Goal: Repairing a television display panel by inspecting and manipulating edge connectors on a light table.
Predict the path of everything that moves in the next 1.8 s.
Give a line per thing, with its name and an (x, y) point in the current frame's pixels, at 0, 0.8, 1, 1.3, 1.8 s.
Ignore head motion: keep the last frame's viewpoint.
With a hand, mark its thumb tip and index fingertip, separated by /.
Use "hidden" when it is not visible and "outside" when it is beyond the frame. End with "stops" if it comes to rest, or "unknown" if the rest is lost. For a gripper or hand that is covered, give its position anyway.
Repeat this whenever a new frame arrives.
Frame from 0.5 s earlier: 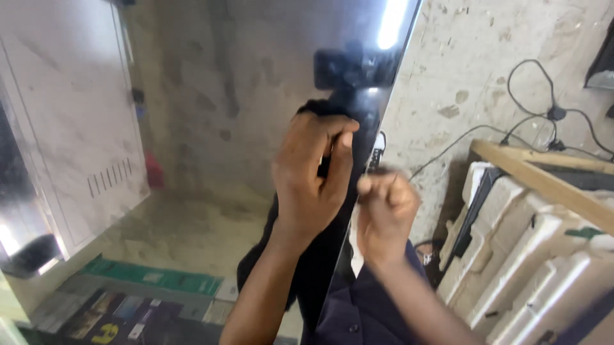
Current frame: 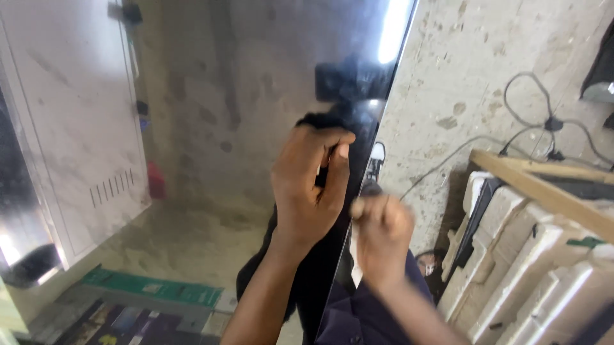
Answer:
right hand: (359, 220)/(371, 226) (357, 206)/(366, 216) (360, 212)/(373, 226) (354, 221)/(367, 230) (352, 217)/(357, 226)

